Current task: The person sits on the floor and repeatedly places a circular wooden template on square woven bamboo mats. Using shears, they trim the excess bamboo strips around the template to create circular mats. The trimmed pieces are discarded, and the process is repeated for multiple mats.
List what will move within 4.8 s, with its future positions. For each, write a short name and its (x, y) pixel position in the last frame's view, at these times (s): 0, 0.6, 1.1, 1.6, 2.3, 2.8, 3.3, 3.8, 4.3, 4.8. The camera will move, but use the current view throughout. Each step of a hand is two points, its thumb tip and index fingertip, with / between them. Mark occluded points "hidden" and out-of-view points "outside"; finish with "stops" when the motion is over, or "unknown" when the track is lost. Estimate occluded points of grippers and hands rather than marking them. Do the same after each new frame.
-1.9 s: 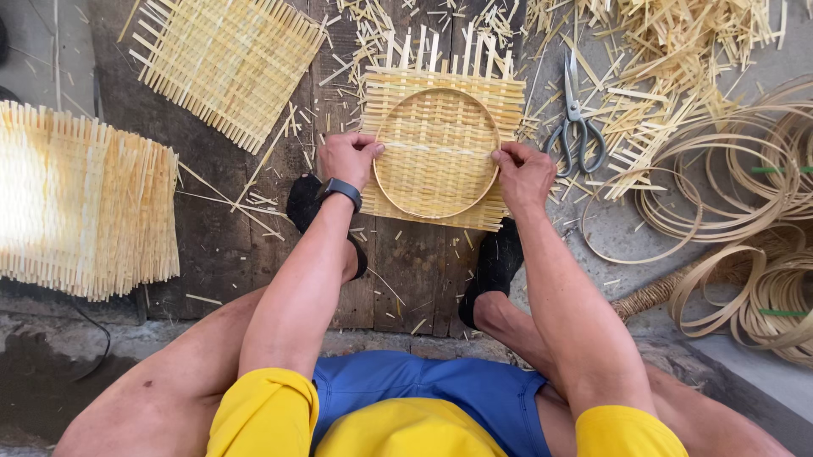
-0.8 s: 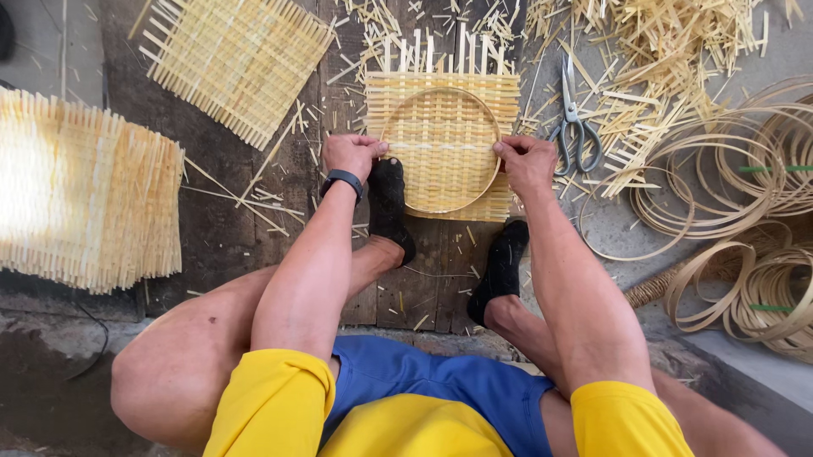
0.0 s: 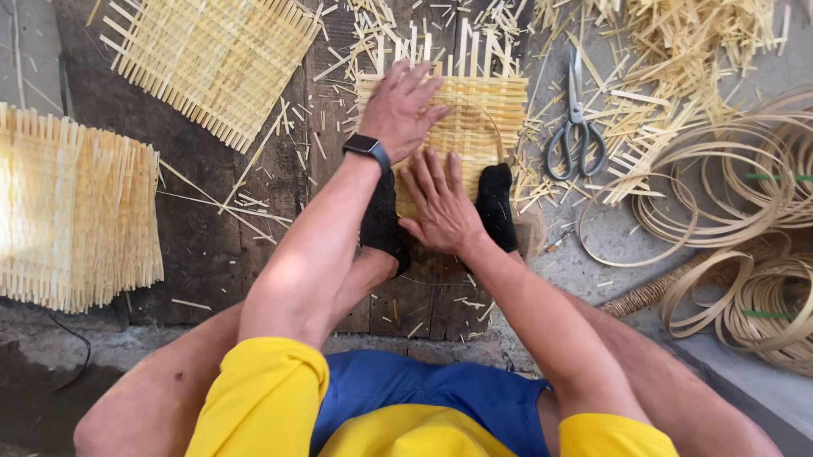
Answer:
woven bamboo mat: (447, 142) (455, 140) (458, 137) (439, 153) (433, 162) (436, 158) (432, 164) (434, 172) (436, 169) (452, 180)
thin bamboo hoop: (445, 155) (447, 151) (447, 149) (439, 153) (433, 162) (436, 158) (432, 164) (431, 172) (433, 169) (449, 177)
round wooden template with block base: hidden hidden hidden hidden hidden hidden hidden (432, 168) (433, 166) (449, 175)
large metal shears: (575, 119) (575, 119) (575, 119) (575, 119) (575, 119) (575, 119) (575, 119) (575, 119) (565, 133) (591, 176)
left hand: (447, 103)/(437, 79) (444, 84)/(439, 78) (442, 89)/(434, 85) (442, 80)/(429, 96) (435, 88)/(420, 103) (412, 87)/(401, 116) (437, 130)/(402, 126) (393, 211)/(408, 199) (454, 183)/(421, 121) (449, 198)/(483, 145)
right hand: (397, 221)/(405, 162) (412, 200)/(405, 162) (398, 210)/(400, 162) (456, 86)/(454, 80) (474, 89)/(463, 119) (457, 76)/(458, 118) (567, 99)/(558, 117) (565, 196)/(567, 195) (548, 180)/(569, 166) (546, 193)/(560, 201)

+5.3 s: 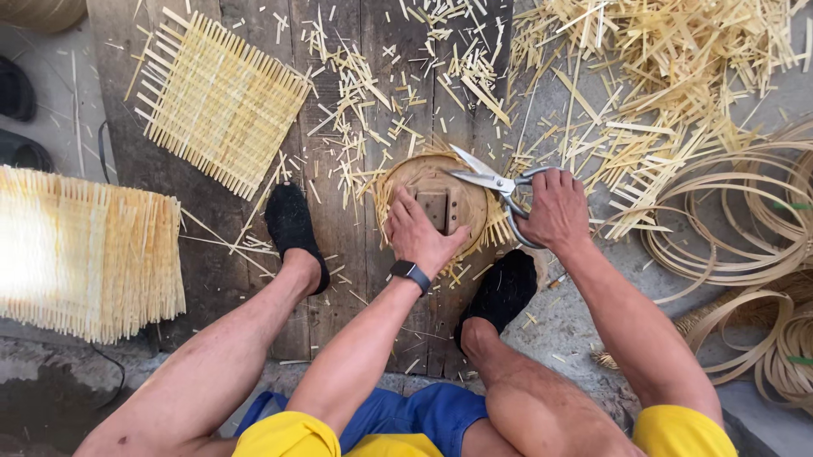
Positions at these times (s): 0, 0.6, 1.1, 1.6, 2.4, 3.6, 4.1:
large metal shears: (503, 187) (519, 187) (521, 187) (518, 184) (515, 180) (499, 174) (497, 177)
ragged woven bamboo offcut: hidden hidden hidden hidden hidden (527, 185) (514, 151)
left hand: (463, 231)/(395, 186) (450, 245)/(418, 172) (432, 247)/(437, 170) (464, 234)/(431, 175) (454, 228)/(433, 168) (453, 247)/(471, 198) (455, 243)/(442, 169)
right hand: (517, 212)/(541, 190) (539, 195)/(550, 190) (544, 196)/(556, 189) (541, 198)/(554, 186) (541, 192)/(550, 184) (518, 192)/(535, 176) (520, 201)/(531, 180)

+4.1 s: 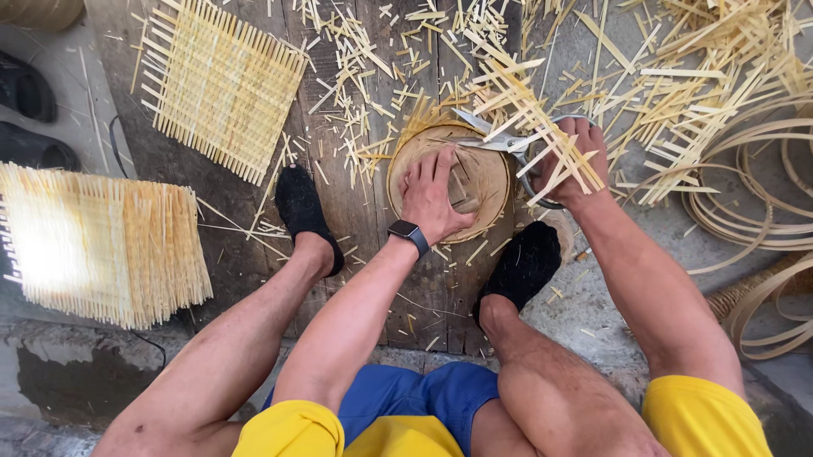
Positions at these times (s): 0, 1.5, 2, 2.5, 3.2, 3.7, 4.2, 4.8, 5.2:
woven bamboo mat: (448, 179) (441, 190) (441, 189) (451, 196) (449, 194) (452, 198) (458, 181) (458, 177) (444, 191)
thin bamboo hoop: (448, 179) (441, 190) (441, 189) (451, 196) (449, 194) (452, 198) (458, 181) (458, 177) (447, 192)
round wooden template with block base: (448, 180) (441, 190) (441, 189) (448, 197) (447, 196) (450, 196) (456, 181) (456, 176) (463, 194)
large metal shears: (514, 145) (509, 149) (622, 104) (614, 106) stops
ragged woven bamboo offcut: (533, 114) (561, 128) (679, 110) hidden hidden hidden hidden hidden hidden
left hand: (470, 220)/(450, 142) (430, 231)/(475, 200) (448, 178)/(428, 159) (477, 150)/(472, 141) (404, 167)/(400, 164) (403, 170)/(400, 164) (426, 216)/(431, 212) (436, 220)/(438, 217) (430, 210)/(420, 177)
right hand: (542, 170)/(554, 146) (539, 174)/(545, 155) (597, 155)/(630, 151) (500, 188)/(508, 189) (498, 203)/(513, 205) (503, 200)/(512, 200) (496, 211)/(495, 210) (494, 210)/(493, 211) (448, 232)/(503, 157)

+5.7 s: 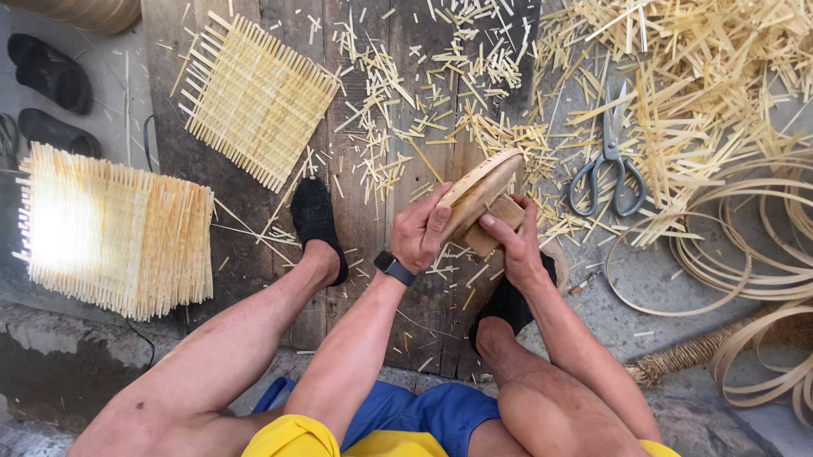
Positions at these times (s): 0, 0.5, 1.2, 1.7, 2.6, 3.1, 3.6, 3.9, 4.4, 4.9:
woven bamboo mat: (478, 192) (418, 244) hidden hidden hidden hidden hidden hidden hidden hidden
thin bamboo hoop: (479, 194) (418, 244) hidden hidden hidden hidden hidden hidden hidden hidden
round wooden template with block base: (488, 208) (542, 238) (487, 222) (430, 198) (430, 198) hidden hidden hidden hidden hidden
woven bamboo mat: (260, 103) (260, 103) (260, 103) (260, 103) (272, 22) (430, 174) (442, 192) (434, 190) (437, 186) (444, 181)
left hand: (437, 209)/(442, 187) (374, 241)/(377, 245) (453, 197)/(459, 203) (332, 153)/(306, 129) (261, 101)/(266, 89) (405, 263)/(424, 253) (428, 144)/(366, 86) (382, 209)/(379, 204) (386, 203)/(382, 197) (384, 199)/(372, 184)
right hand: (490, 224)/(513, 198) (567, 256)/(562, 220) (549, 219)/(511, 207) (490, 242)/(486, 237) (481, 256)/(481, 254) (484, 218)/(493, 211) (492, 217)/(507, 206) (490, 212)/(499, 202) (495, 211)/(504, 202) (585, 207)/(601, 207)

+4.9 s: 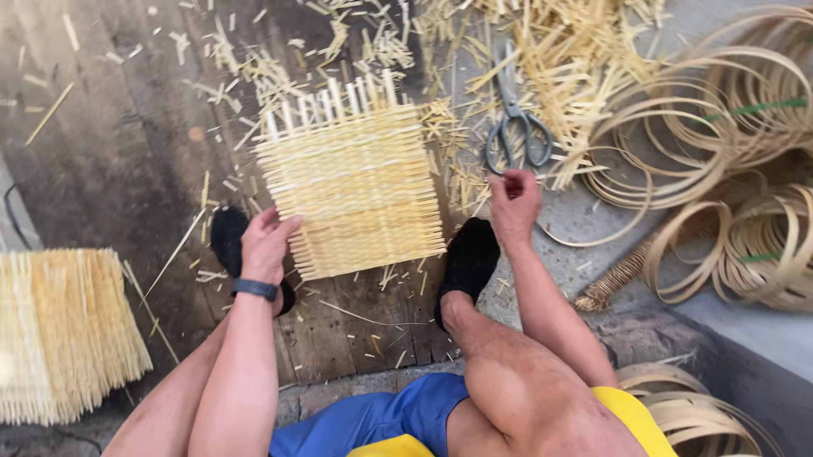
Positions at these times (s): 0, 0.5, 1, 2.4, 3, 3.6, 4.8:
thin bamboo hoop: (589, 197) (608, 208) (490, 180) (343, 171) (364, 188) (369, 186) (362, 198)
left hand: (296, 220)/(279, 207) (217, 217)/(175, 211) (422, 296)/(434, 269) (244, 196)/(259, 185) (308, 207)/(300, 198) (314, 202)/(303, 196) (308, 214)/(298, 208)
right hand: (491, 177)/(504, 174) (554, 205)/(560, 209) (606, 191)/(590, 183) (413, 165)/(412, 161) (417, 176)/(424, 163) (418, 175)/(427, 161) (406, 184)/(417, 170)

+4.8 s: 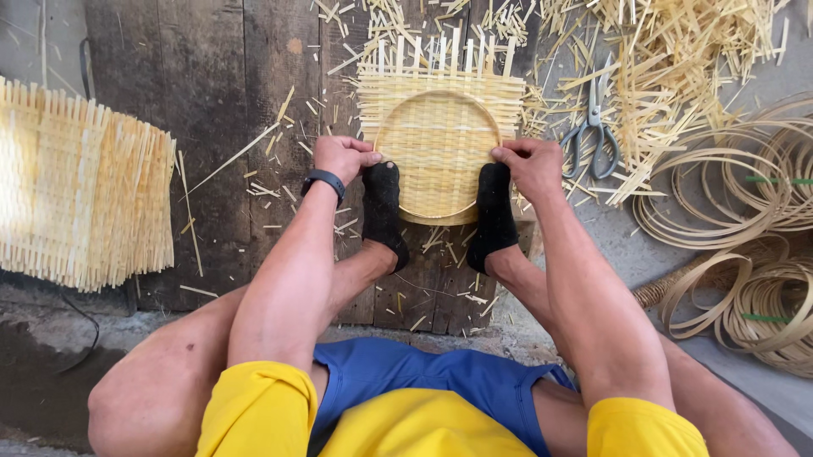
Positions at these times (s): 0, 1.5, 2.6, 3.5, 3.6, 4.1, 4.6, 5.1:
round wooden template with block base: hidden hidden hidden (446, 148) (444, 154) (449, 140) (461, 144) (464, 154)
large metal shears: (593, 121) (593, 121) (593, 121) (593, 121) (588, 126) (571, 146) (541, 185) (529, 158)
woven bamboo mat: (440, 143) (445, 134) (440, 141) (449, 152) (448, 155) (453, 142) (464, 147) (467, 156)
thin bamboo hoop: (438, 154) (445, 134) (440, 141) (446, 148) (444, 154) (449, 141) (461, 145) (464, 154)
left hand: (379, 155)/(371, 146) (446, 65)/(436, 79) (439, 67)/(412, 101) (401, 177)/(405, 155) (422, 169)/(392, 142) (471, 160)/(420, 103) (477, 170)/(449, 102) (480, 178)/(452, 112)
right hand: (494, 149)/(506, 139) (465, 67)/(460, 66) (424, 185)/(408, 148) (588, 171)/(594, 167) (572, 175)/(588, 164) (553, 183)/(560, 183) (535, 202)/(559, 187) (543, 171)/(559, 161)

